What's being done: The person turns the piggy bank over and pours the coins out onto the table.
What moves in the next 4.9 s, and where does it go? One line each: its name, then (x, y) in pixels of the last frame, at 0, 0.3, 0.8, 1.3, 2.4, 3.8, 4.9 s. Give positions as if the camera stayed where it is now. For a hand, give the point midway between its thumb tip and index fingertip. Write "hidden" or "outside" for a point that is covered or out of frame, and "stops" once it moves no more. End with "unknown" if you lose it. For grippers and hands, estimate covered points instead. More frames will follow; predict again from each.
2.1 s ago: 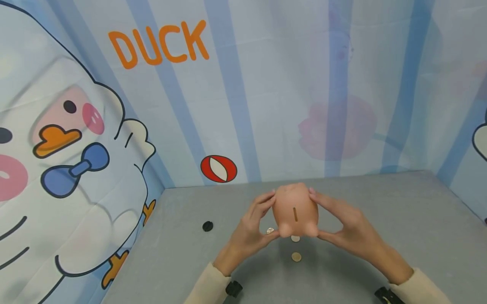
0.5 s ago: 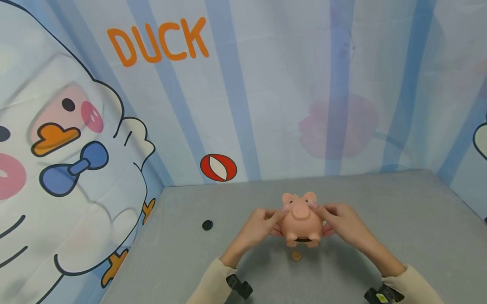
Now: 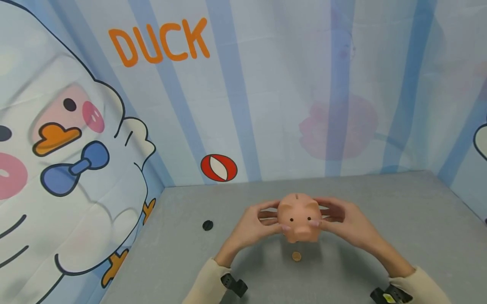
pink piggy bank: (299, 218) (298, 218) (296, 214) (297, 214) (296, 219) (244, 229) (215, 244)
left hand: (283, 208) (283, 212) (280, 211) (281, 211) (281, 210) (234, 220) (207, 232)
right hand: (306, 206) (305, 210) (306, 212) (306, 212) (306, 211) (253, 221) (224, 236)

